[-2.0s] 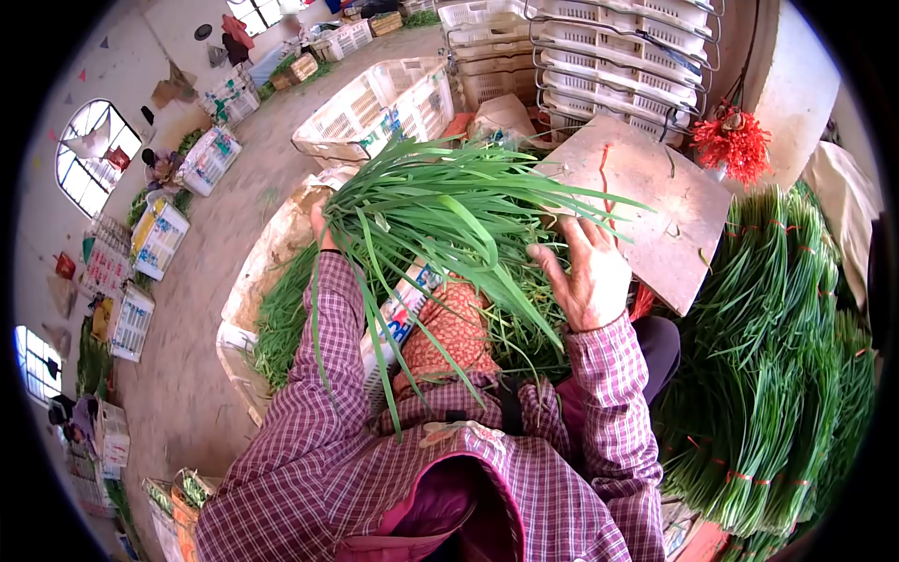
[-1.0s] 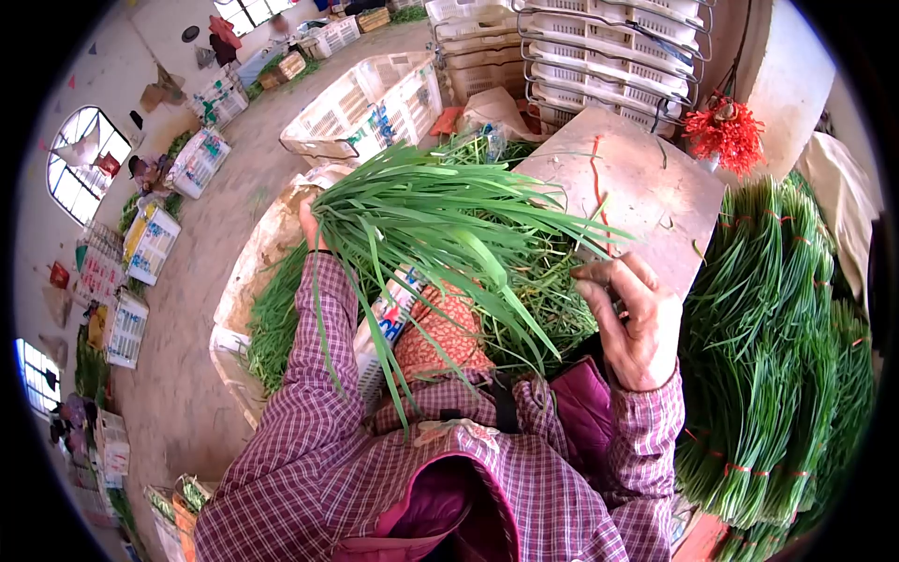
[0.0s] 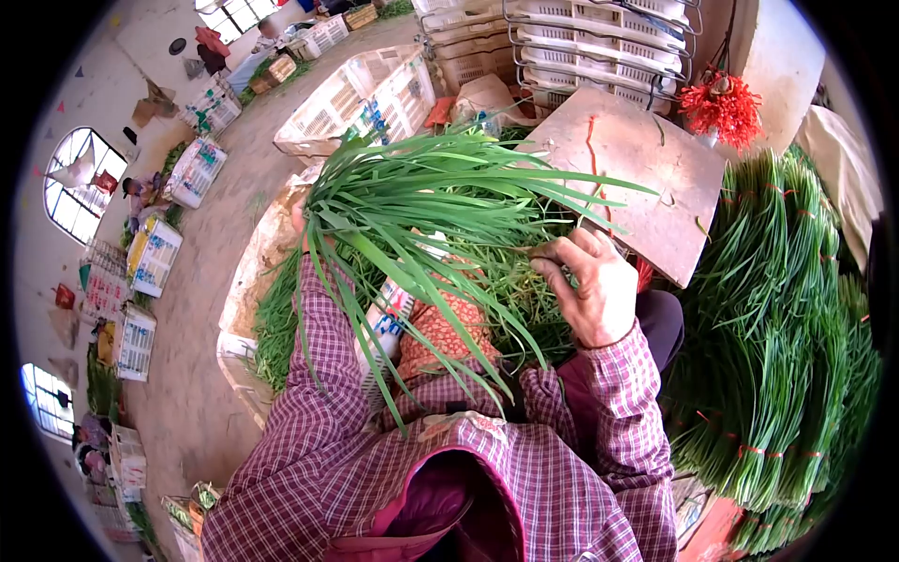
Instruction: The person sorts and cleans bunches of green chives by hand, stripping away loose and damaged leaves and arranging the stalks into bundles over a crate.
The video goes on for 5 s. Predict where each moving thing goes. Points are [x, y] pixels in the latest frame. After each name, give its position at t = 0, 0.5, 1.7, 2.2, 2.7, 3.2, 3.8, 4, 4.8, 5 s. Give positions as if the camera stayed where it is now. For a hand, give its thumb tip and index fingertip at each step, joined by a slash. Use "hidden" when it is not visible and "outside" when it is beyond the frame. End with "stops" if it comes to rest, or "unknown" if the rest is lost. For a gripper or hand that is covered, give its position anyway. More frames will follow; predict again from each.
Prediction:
bunch of green chives: [407, 194] [409, 201] [414, 167] [410, 168] [504, 216] [586, 301] [598, 329] [599, 328] [590, 330] [619, 296]
left hand: [299, 194]/[315, 188] [305, 196]/[322, 186] [303, 112]/[316, 113] [315, 87]/[314, 83] [613, 288]/[605, 285] [675, 423]/[680, 407] [648, 451]/[665, 431] [636, 434]/[654, 411] [677, 425]/[686, 392] [721, 348]/[732, 300]
right hand: [541, 265]/[549, 257] [466, 259]/[468, 245] [504, 244]/[496, 236] [496, 235]/[509, 236] [593, 298]/[601, 273] [649, 364]/[657, 343] [664, 410]/[668, 393] [662, 411]/[663, 393] [712, 405]/[711, 375] [710, 358]/[689, 307]

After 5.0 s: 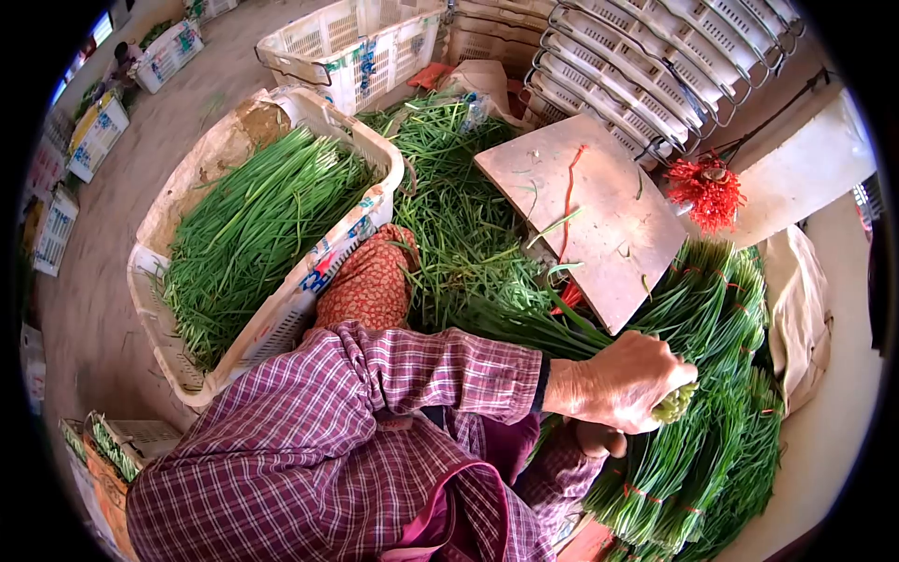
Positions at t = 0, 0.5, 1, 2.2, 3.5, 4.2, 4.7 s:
bunch of green chives: [576, 341] [639, 337] [736, 296] [693, 156] [589, 188] [530, 156] [530, 156]
red tie string: [567, 201] [567, 201] [570, 209] [512, 88] [567, 226] stops
left hand: [653, 415]/[675, 380] [727, 364]/[755, 240] [586, 197]/[572, 183] [547, 72]/[534, 74] [300, 173]/[279, 157] [314, 181]/[305, 153] [287, 163]/[284, 144]
right hand: [637, 416]/[628, 366] [670, 334]/[687, 302] [738, 277]/[761, 281] [714, 134]/[718, 133] [549, 189]/[571, 157] [368, 194]/[369, 169] [313, 167]/[324, 155]

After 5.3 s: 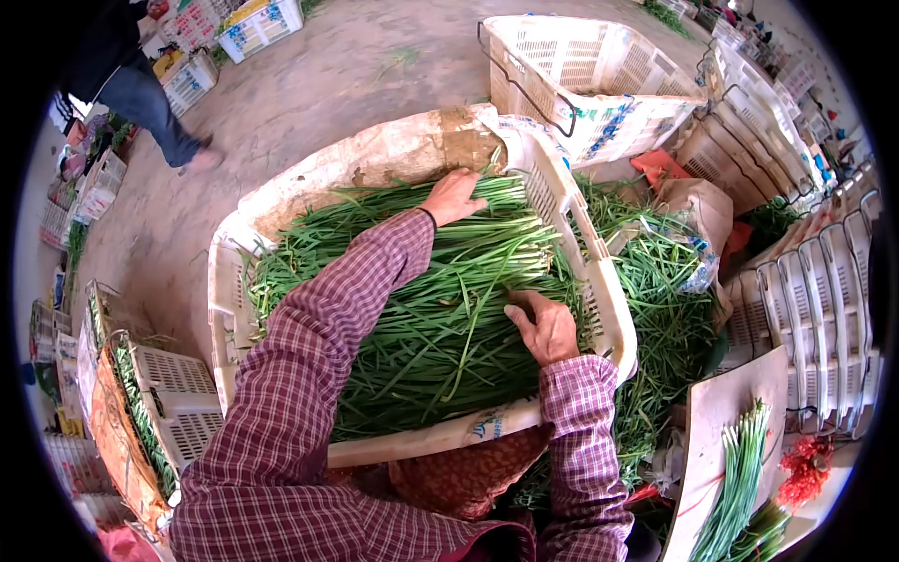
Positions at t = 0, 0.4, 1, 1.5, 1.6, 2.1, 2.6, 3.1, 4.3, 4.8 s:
bunch of green chives: hidden [414, 208] [455, 187] [408, 172] [410, 172] [427, 205] [354, 118] outside outside outside
left hand: [486, 204]/[478, 177] [486, 220]/[470, 197] [473, 202]/[468, 166] [416, 198]/[404, 158] [415, 200]/[405, 164] [429, 241]/[437, 168] [414, 177]/[410, 13] outside/[659, 506] outside outside
right hand: [511, 309]/[519, 298] [509, 317]/[518, 305] [513, 311]/[521, 296] [475, 229]/[518, 199] [474, 215]/[514, 186] [468, 193]/[465, 185] [424, 204]/[548, 45] outside/[657, 533] outside outside

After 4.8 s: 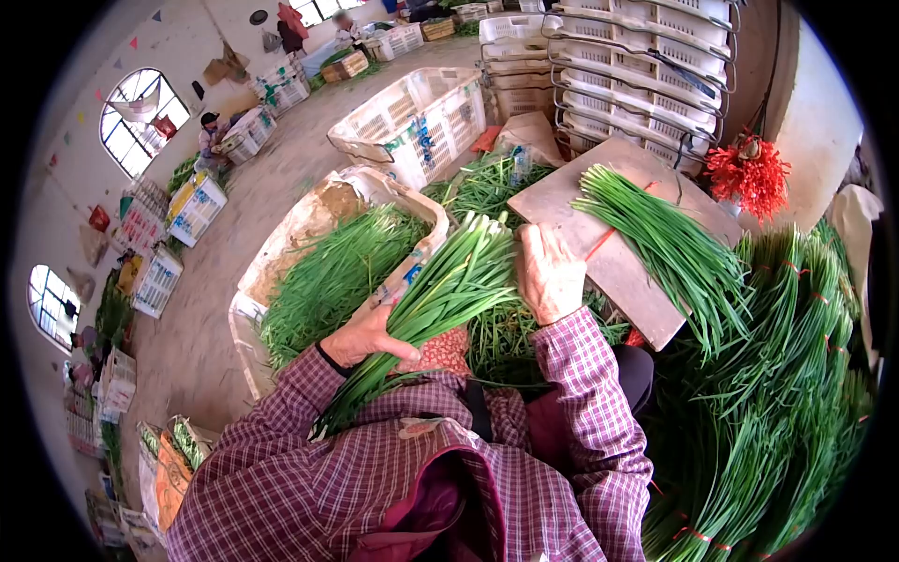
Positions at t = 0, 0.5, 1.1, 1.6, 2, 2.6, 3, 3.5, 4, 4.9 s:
bunch of green chives: [433, 302] [420, 293] [398, 296] [397, 297] [401, 296] [374, 300] [382, 293] [390, 317] [390, 314] [378, 300]
left hand: [417, 354]/[430, 284] [400, 344]/[413, 285] [384, 341]/[393, 275] [380, 340]/[389, 277] [379, 343]/[398, 298] [349, 342]/[371, 317] [355, 336]/[382, 312] [354, 357]/[382, 313] [359, 353]/[377, 292] [356, 345]/[371, 319]
right hand: [519, 255]/[521, 239] [646, 241]/[657, 239] [448, 279]/[460, 248] [451, 271]/[455, 251] [463, 267]/[470, 254] [610, 234]/[616, 237] [433, 275]/[455, 249] [547, 237]/[544, 240] [448, 276]/[448, 268] [455, 266]/[463, 269]

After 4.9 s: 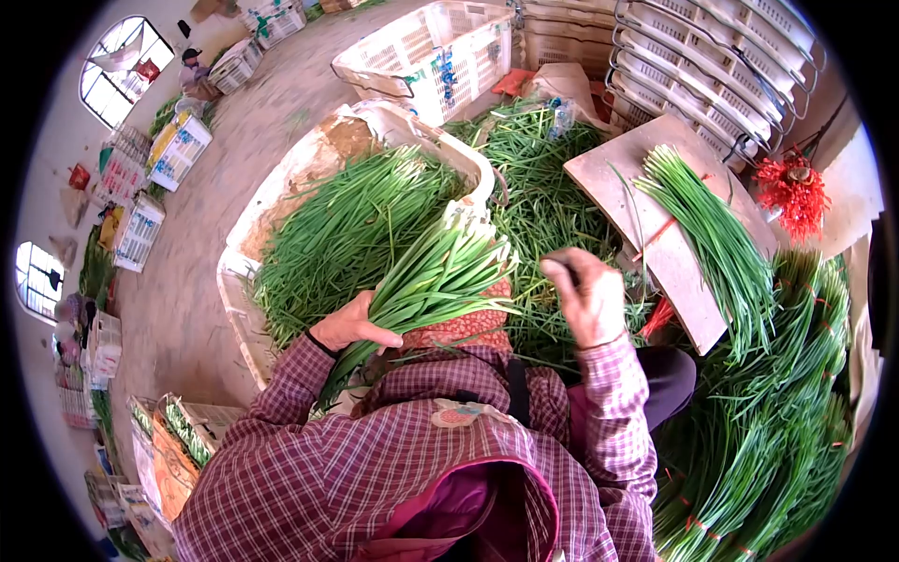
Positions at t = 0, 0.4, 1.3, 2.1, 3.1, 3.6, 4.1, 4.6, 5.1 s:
bunch of green chives: [426, 284] [429, 286] [424, 281] [427, 288] [434, 291] [442, 302] [453, 303] [441, 295] [447, 295]
left hand: [400, 344]/[414, 305] [406, 344]/[418, 305] [397, 342]/[415, 301] [396, 350]/[415, 303] [420, 342]/[427, 257] [425, 355]/[449, 325] [431, 354]/[453, 322] [413, 346]/[427, 294] [425, 342]/[436, 312]
right hand: [546, 261]/[551, 263] [502, 267]/[518, 267] [518, 259]/[526, 259] [570, 249]/[570, 232] [492, 254]/[496, 243] [492, 263]/[487, 251] [543, 226]/[546, 230] [678, 230]/[680, 227] [553, 213]/[554, 217]

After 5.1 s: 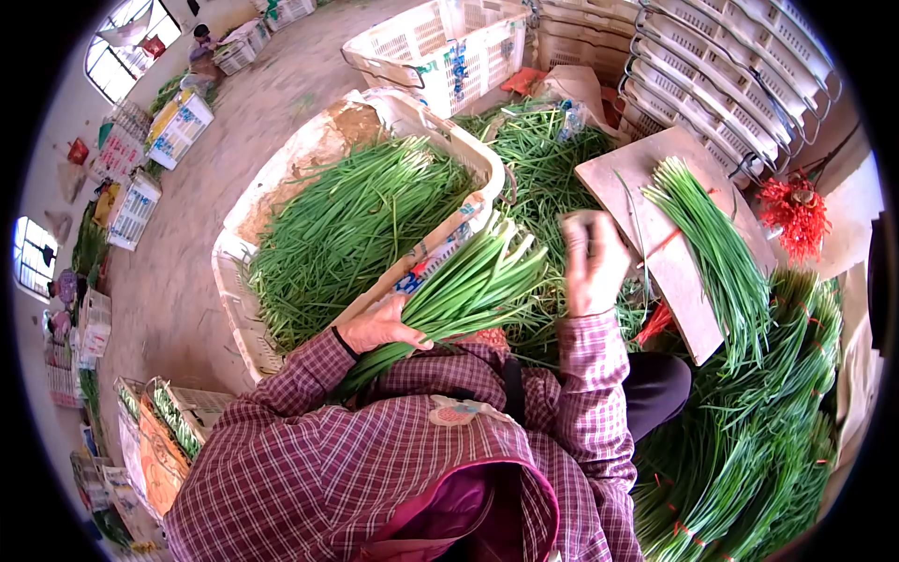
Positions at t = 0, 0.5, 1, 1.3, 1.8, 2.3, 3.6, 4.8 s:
bunch of green chives: [457, 292] [454, 284] [425, 258] [439, 232] [579, 252] [602, 280] [648, 321] [599, 299]
left hand: [432, 340]/[443, 309] [435, 322]/[446, 274] [408, 304]/[413, 256] [438, 277]/[435, 227] [542, 341]/[546, 233] [536, 217]/[537, 185] [433, 91]/[434, 89] [553, 176]/[564, 189]
right hand: [572, 218]/[572, 222] [540, 246]/[553, 227] [706, 251]/[708, 251] [546, 278]/[592, 231] [585, 241]/[569, 226] [614, 279]/[582, 262] [675, 313]/[648, 281] [611, 299]/[572, 266]

